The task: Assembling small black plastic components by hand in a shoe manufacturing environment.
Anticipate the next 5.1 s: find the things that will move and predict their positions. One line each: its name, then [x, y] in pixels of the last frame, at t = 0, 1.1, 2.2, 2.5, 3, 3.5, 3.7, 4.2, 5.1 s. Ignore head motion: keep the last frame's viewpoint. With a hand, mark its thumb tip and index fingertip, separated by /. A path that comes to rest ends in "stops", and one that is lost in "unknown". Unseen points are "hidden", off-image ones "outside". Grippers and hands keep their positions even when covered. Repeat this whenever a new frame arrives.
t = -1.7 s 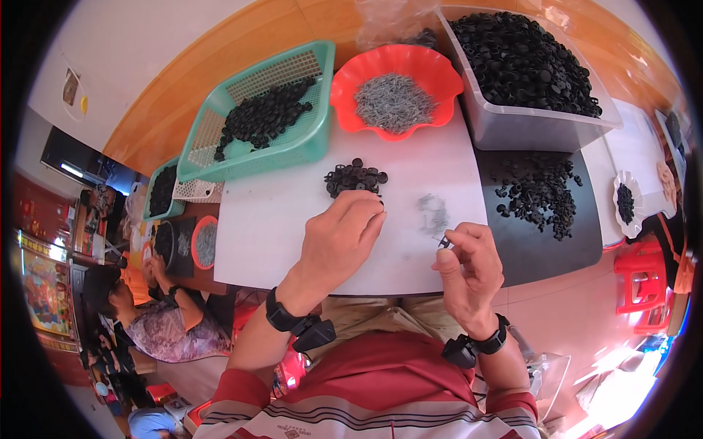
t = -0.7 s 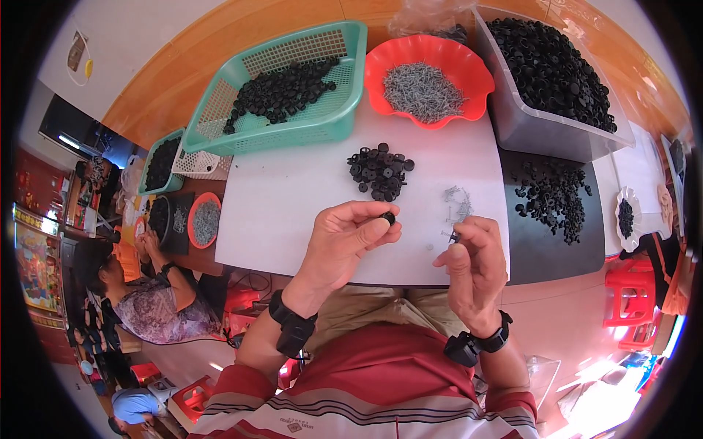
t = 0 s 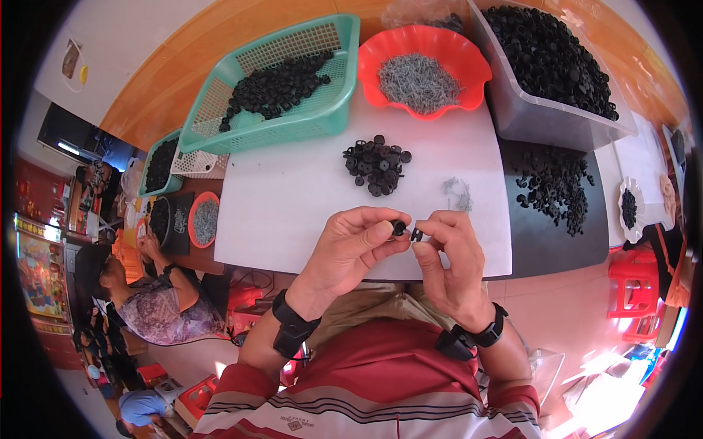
round black plastic cap: [398, 227] [410, 236] [417, 242] [421, 243] [415, 247] [412, 268] [406, 267] [319, 161] hidden
left hand: [380, 226]/[395, 212] [396, 237]/[406, 224] [407, 246]/[414, 231] [412, 250]/[417, 238] [404, 250]/[411, 240] [402, 268]/[401, 261] [398, 266]/[396, 258] [316, 171]/[312, 159] [407, 166]/[414, 145]
right hand: [415, 243]/[421, 223] [414, 247]/[417, 224] [416, 251]/[423, 236] [417, 252]/[427, 241] [412, 257]/[414, 234] [408, 275]/[407, 257] [404, 276]/[406, 258] [459, 244]/[460, 234] [463, 235]/[467, 225]

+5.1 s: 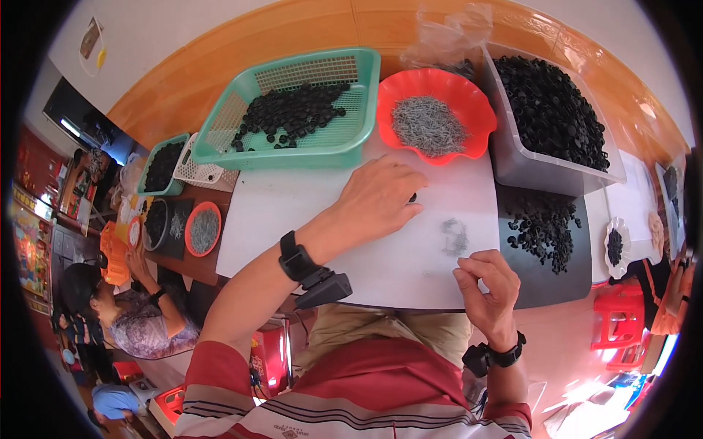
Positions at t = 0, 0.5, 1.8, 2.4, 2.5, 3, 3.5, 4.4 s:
small black plastic insert: hidden hidden hidden hidden [384, 238] [383, 248] [387, 264] [395, 265]
left hand: [412, 205]/[420, 186] [411, 206]/[416, 195] [371, 243]/[372, 229] [370, 247]/[370, 232] [370, 248]/[369, 233] [364, 256]/[364, 244] [384, 270]/[385, 260] [394, 274]/[396, 262]
right hand: [458, 272]/[463, 263] [472, 284]/[478, 277] [400, 239]/[397, 222] [402, 239]/[399, 232] [402, 243]/[399, 237] [391, 257]/[391, 248] [448, 248]/[447, 234] [473, 231]/[473, 226]

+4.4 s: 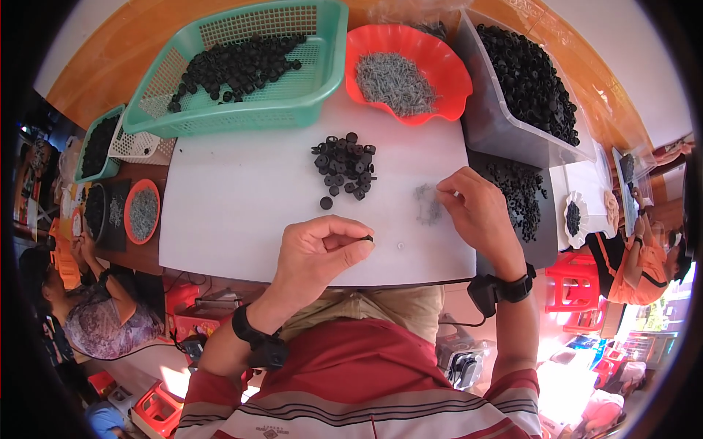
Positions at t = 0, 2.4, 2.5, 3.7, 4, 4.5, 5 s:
small black plastic insert: [367, 238] [393, 255] [393, 255] [399, 250] [398, 253] [415, 254] [417, 252]
left hand: [366, 249]/[367, 235] [389, 266]/[392, 245] [388, 266]/[391, 246] [381, 250]/[390, 235] [383, 254]/[389, 240] [328, 215]/[322, 197] [335, 219]/[332, 202]
right hand: [446, 198]/[445, 193] [404, 260]/[401, 247] [404, 261]/[401, 247] [394, 258]/[404, 244] [394, 258]/[404, 242] [411, 254]/[422, 243] [412, 254]/[423, 239]

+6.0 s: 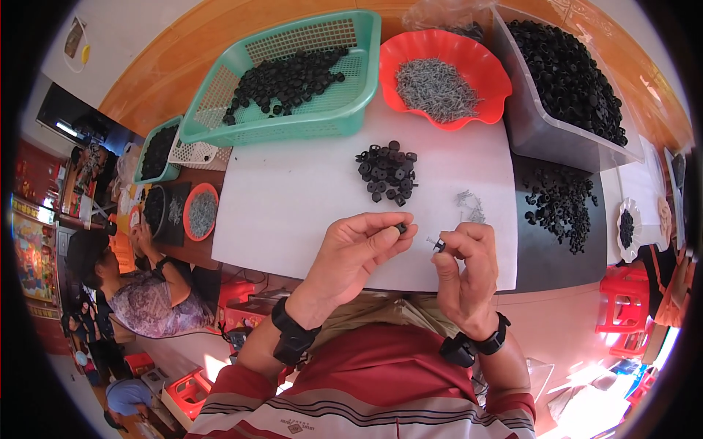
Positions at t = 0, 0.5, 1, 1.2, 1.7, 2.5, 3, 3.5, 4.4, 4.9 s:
small black plastic insert: [439, 246] [433, 244] [425, 244] [421, 244] [418, 246] [421, 250] [426, 255] [431, 259] hidden hidden
round black plastic cap: [401, 228] [404, 232] [402, 235] [405, 237] [410, 240] [416, 246] [422, 251] [428, 256] [439, 261] [437, 263]
left hand: [391, 231]/[401, 215] [391, 236]/[403, 217] [387, 238]/[398, 218] [389, 241]/[400, 220] [394, 246]/[407, 226] [403, 253]/[413, 234] [410, 258]/[420, 239] [415, 263]/[425, 244] [427, 271]/[438, 252] [425, 274]/[436, 255]
right hand: [435, 251]/[445, 234] [429, 251]/[438, 233] [423, 252]/[431, 234] [421, 252]/[427, 235] [418, 253]/[421, 234] [421, 256]/[425, 235] [424, 260]/[431, 245] [427, 262]/[435, 248] [437, 265]/[444, 258] [434, 269]/[447, 260]

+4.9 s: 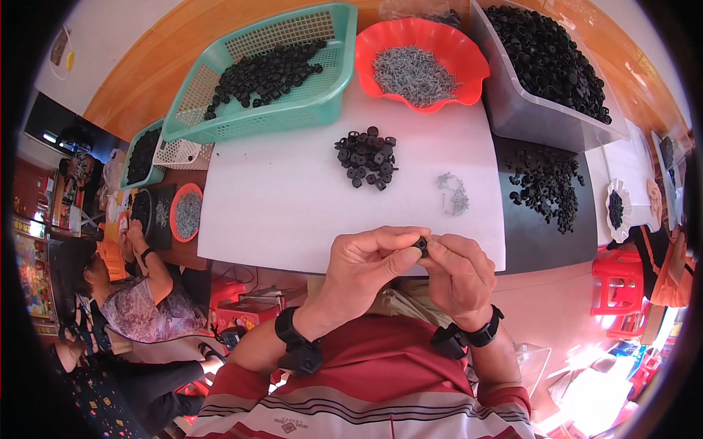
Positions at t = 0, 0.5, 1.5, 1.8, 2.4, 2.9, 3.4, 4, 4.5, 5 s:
round black plastic cap: [421, 245] [422, 247] [419, 249] [419, 247] [418, 247] [420, 254] [423, 254] [426, 255] [428, 256] [430, 262]
left hand: [410, 258]/[419, 237] [411, 262]/[420, 242] [406, 254]/[420, 238] [407, 252]/[419, 238] [409, 257]/[419, 238] [412, 265]/[421, 246] [407, 259]/[421, 243] [411, 260]/[424, 245] [416, 262]/[425, 246] [419, 269]/[429, 253]
right hand: [419, 252]/[431, 241] [427, 251]/[434, 239] [423, 258]/[431, 243] [423, 261]/[430, 244] [425, 260]/[429, 242] [422, 270]/[429, 248] [423, 269]/[432, 247] [424, 266]/[435, 249] [424, 266]/[437, 253] [425, 269]/[438, 258]

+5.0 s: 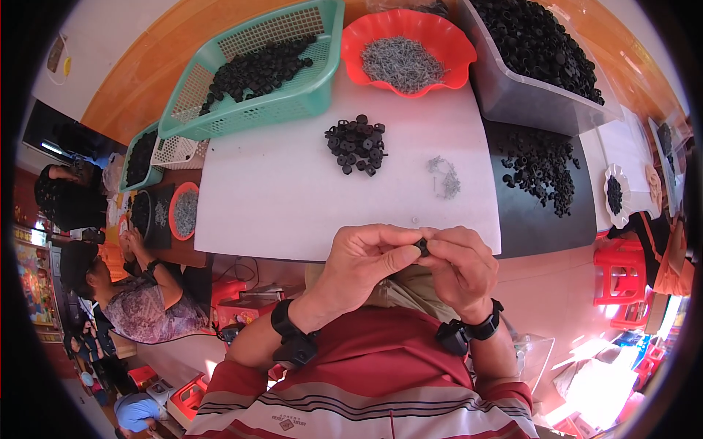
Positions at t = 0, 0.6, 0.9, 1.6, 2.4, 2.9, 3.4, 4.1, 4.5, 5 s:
round black plastic cap: [422, 246] [429, 252] [426, 250] [422, 251] [426, 256] [432, 255] [425, 256] [419, 265] [413, 264] [350, 217]
left hand: [411, 252]/[421, 236] [415, 262]/[426, 244] [413, 260]/[424, 243] [411, 260]/[420, 241] [412, 263]/[424, 246] [418, 261]/[432, 246] [414, 263]/[424, 250] [405, 265]/[407, 241] [402, 268]/[403, 247] [353, 227]/[347, 213]
right hand: [417, 253]/[429, 240] [421, 253]/[438, 244] [418, 253]/[435, 242] [420, 259]/[429, 244] [421, 264]/[434, 250] [423, 257]/[439, 249] [416, 261]/[426, 255] [414, 268]/[408, 249] [407, 270]/[406, 253] [425, 241]/[426, 228]

